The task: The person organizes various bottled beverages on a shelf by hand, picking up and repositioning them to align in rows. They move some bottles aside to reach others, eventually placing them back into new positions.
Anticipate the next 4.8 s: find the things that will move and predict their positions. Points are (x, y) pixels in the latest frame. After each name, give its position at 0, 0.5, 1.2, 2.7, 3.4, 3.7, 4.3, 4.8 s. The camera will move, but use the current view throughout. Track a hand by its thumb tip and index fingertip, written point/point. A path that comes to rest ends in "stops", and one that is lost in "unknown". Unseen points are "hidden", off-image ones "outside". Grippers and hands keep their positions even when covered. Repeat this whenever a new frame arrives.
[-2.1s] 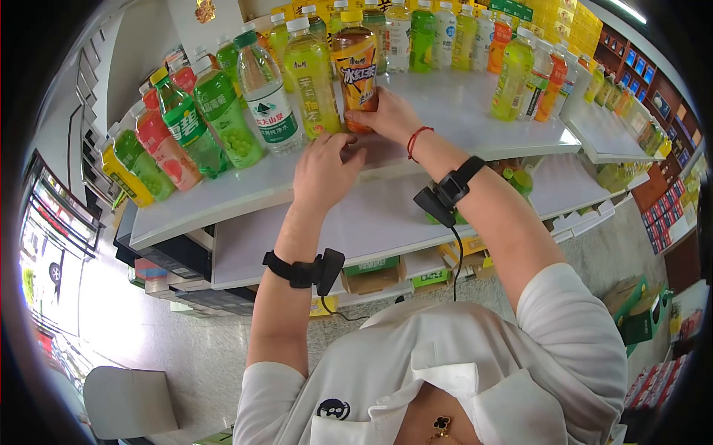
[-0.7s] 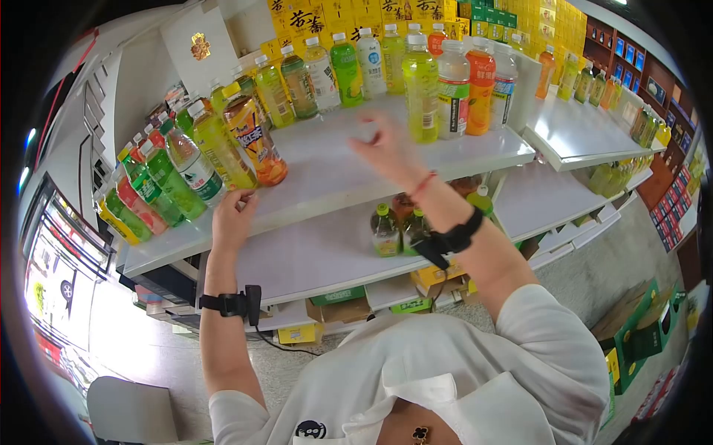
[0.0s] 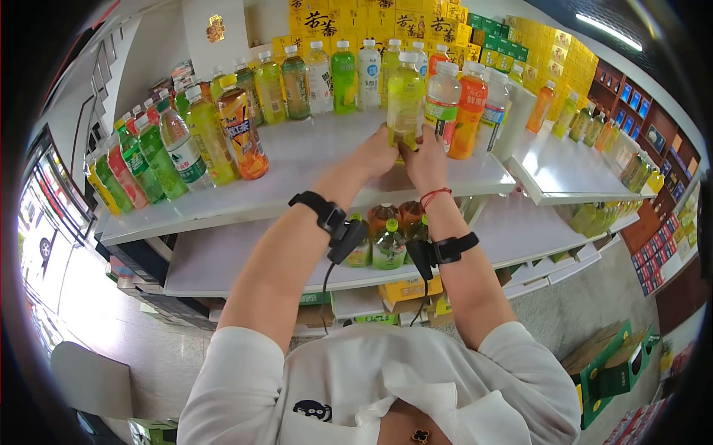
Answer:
yellow-green tea bottle with white cap: (405, 105) (383, 106) (315, 116) (283, 120) stops
clear bottle with green and yellow label: (441, 107) (441, 107) (441, 107) (441, 107) (435, 106) (385, 110) (335, 116) (332, 116)
left hand: (397, 149)/(394, 125) (362, 157)/(366, 137) (278, 196)/(282, 183) (284, 197)/(286, 183) (287, 191)/(286, 180) (286, 193)/(285, 181) (286, 199)/(285, 186) (288, 202)/(287, 187)
right hand: (401, 147)/(422, 130) (367, 153)/(394, 132) (307, 153)/(314, 133) (372, 135)/(391, 120) (415, 134)/(448, 127) (372, 142)/(397, 128) (325, 146)/(348, 129) (325, 144)/(346, 124)

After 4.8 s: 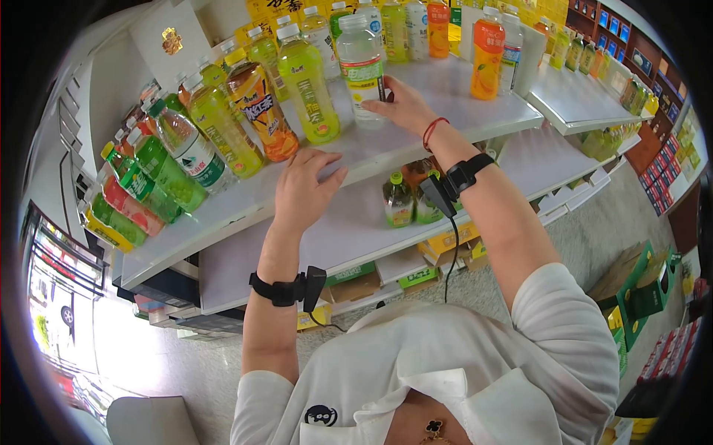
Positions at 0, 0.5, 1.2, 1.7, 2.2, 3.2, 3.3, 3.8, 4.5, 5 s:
orange juice bottle: (487, 56) (487, 56) (487, 56) (482, 51) (445, 56) (398, 61) stops
clear bottle with blue label: (509, 53) (509, 53) (509, 53) (509, 53) (509, 53) (509, 53) (509, 53) (509, 53) (485, 57) (480, 55)
left hand: (343, 172)/(336, 157) (343, 173)/(337, 158) (336, 166)/(330, 153) (419, 134)/(411, 124) (433, 129)/(423, 123) (432, 132)/(423, 126) (432, 131)/(423, 127) (425, 129)/(419, 125) stops
right hand: (363, 103)/(375, 80) (359, 107)/(369, 81) (479, 81)/(490, 68) (478, 85)/(497, 76) (448, 93)/(462, 80) (402, 104)/(417, 84) (402, 104)/(416, 87) (496, 72)/(518, 65) (479, 83)/(491, 76) (474, 85)/(485, 75)

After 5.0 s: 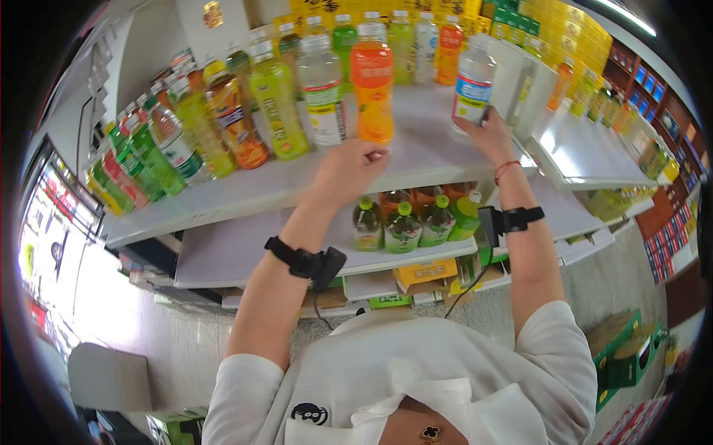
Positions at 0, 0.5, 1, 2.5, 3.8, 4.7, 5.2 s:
orange juice bottle: (373, 86) (373, 86) (373, 86) (373, 86) (456, 85) stops
clear bottle with blue label: (474, 88) (471, 87) (472, 87) (500, 93) stops
left hand: (386, 161)/(380, 154) (387, 161)/(381, 157) (387, 164)/(381, 158) (383, 162)/(379, 155) (381, 159)/(380, 155) (370, 148)/(370, 148) (321, 131)/(331, 137)
right hand: (457, 120)/(477, 111) (455, 123)/(474, 112) (459, 122)/(477, 111) (482, 109)/(515, 99) (435, 118)/(465, 110) (440, 114)/(477, 101) (322, 132)/(347, 117)

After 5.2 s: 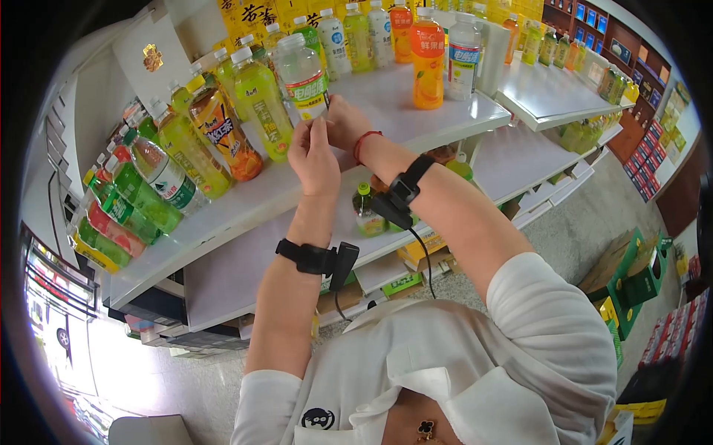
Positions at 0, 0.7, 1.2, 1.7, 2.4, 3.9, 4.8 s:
yellow-green tea bottle with white cap: (264, 107) (264, 107) (264, 107) (264, 107) (264, 107) (327, 78) (328, 78)
clear bottle with green and yellow label: (305, 87) (368, 67) (383, 64) stops
left hand: (320, 120)/(329, 124) (332, 121)/(338, 125) (331, 120)/(337, 124) (333, 121)/(338, 126) (254, 160)/(239, 152) (244, 169)/(216, 150) (247, 163)/(232, 156)
right hand: (312, 126)/(330, 108) (360, 108)/(386, 90) (372, 102)/(400, 82) (374, 102)/(403, 81) (352, 94)/(392, 61) (323, 111)/(347, 85) (325, 110)/(341, 85)

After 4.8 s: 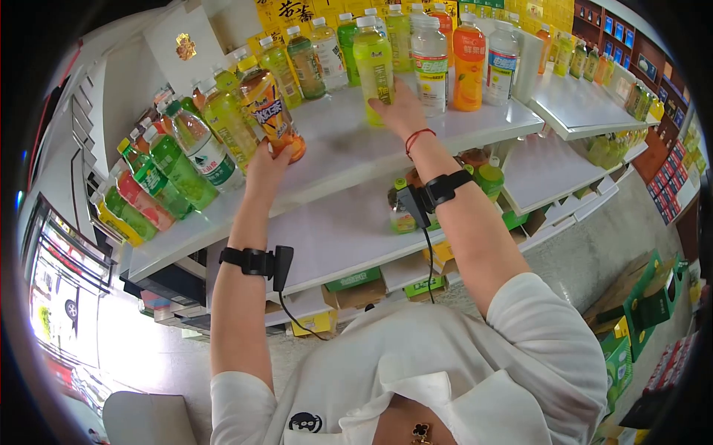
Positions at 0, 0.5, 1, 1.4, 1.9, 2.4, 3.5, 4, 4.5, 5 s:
iced black tea bottle with yellow cap: (271, 111) (287, 98) (327, 86) (333, 84) (329, 84) (324, 85) (326, 90) stops
yellow-green tea bottle with white cap: (234, 129) (234, 129) (234, 129) (234, 129) (234, 129) (234, 129) (236, 124) (261, 114) (273, 108) (276, 107)
water bottle with green cap: (204, 147) (204, 147) (204, 147) (204, 147) (204, 147) (204, 147) (204, 147) (203, 143) (207, 142) (218, 134)
left hand: (292, 146)/(276, 139) (316, 133)/(286, 137) (351, 120)/(319, 121) (353, 117)/(325, 118) unknown
right hand: (371, 102)/(388, 81) (371, 102)/(389, 82) (372, 103)/(391, 81) (372, 103)/(391, 82) (370, 102)/(391, 81) (370, 103)/(393, 80) (242, 171)/(263, 146) (261, 158)/(281, 136) (271, 151)/(295, 131) (273, 150)/(298, 131)

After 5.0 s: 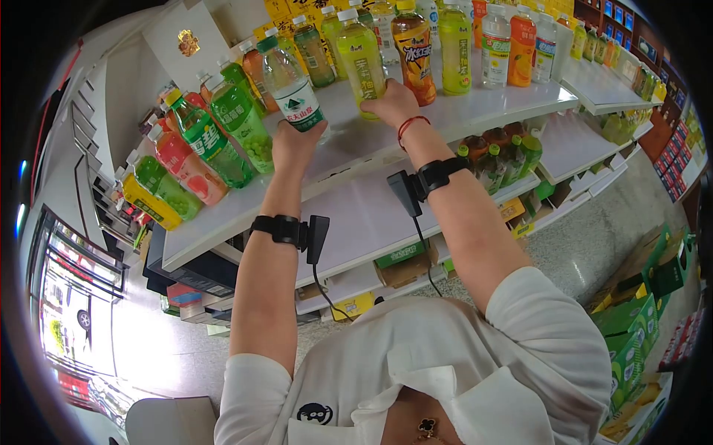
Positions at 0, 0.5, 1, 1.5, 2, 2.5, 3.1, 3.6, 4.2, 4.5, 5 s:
water bottle with green cap: (292, 90) (314, 82) (321, 78) stops
green grape drink bottle: (242, 125) (242, 125) (242, 125) (242, 125) (242, 125) (245, 121) (272, 105) (274, 101) stops
green Sprite bottle with yellow cap: (208, 141) (208, 141) (208, 141) (208, 141) (208, 139) (211, 134) (231, 119) (233, 117) (233, 117) (232, 116) (235, 120)
left hand: (322, 124)/(299, 126) (346, 115)/(316, 117) (351, 112)/(321, 112) (340, 119)/(308, 114) (233, 163)/(205, 166) (239, 164)/(224, 172) (260, 149)/(239, 159) (262, 148)/(242, 158) (263, 149)/(244, 157) (256, 153)/(234, 157) (211, 178)/(197, 192)

